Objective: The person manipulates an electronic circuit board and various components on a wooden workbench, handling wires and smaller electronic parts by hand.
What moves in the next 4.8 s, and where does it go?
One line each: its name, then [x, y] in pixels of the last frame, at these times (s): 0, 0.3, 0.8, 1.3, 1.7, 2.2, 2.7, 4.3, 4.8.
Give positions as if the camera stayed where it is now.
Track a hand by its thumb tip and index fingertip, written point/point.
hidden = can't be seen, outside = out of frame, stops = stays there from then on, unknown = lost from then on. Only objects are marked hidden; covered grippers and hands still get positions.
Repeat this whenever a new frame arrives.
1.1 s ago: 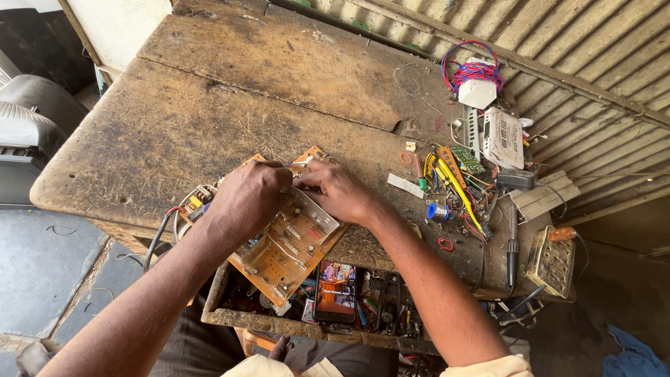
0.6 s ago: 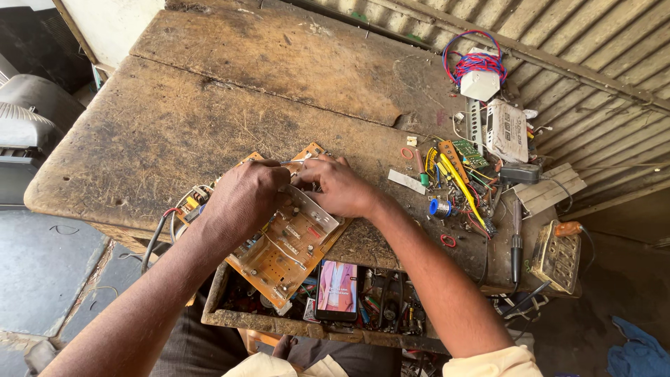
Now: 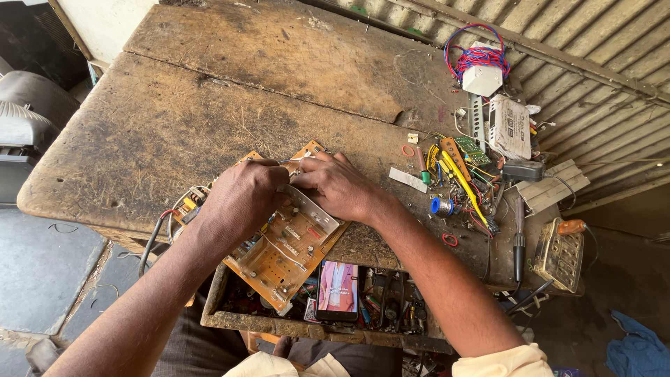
large orange-brown circuit board: [269, 223] [269, 223] [270, 223] [271, 222] [271, 223] [270, 224] [265, 228] [243, 196] [229, 197]
left hand: [288, 195]/[280, 191] [287, 195]/[279, 193] [287, 200]/[279, 194] [288, 198]/[280, 193] [288, 198]/[279, 193] [289, 196]/[279, 195] [287, 200]/[281, 193] [170, 162]/[183, 140] [159, 161]/[157, 154]
right hand: [300, 204]/[292, 191] [298, 201]/[297, 187] [298, 199]/[290, 189] [298, 197]/[293, 190] [298, 200]/[293, 189] [300, 198]/[297, 190] [324, 199]/[324, 190] [235, 244]/[264, 211] [336, 306]/[355, 286]

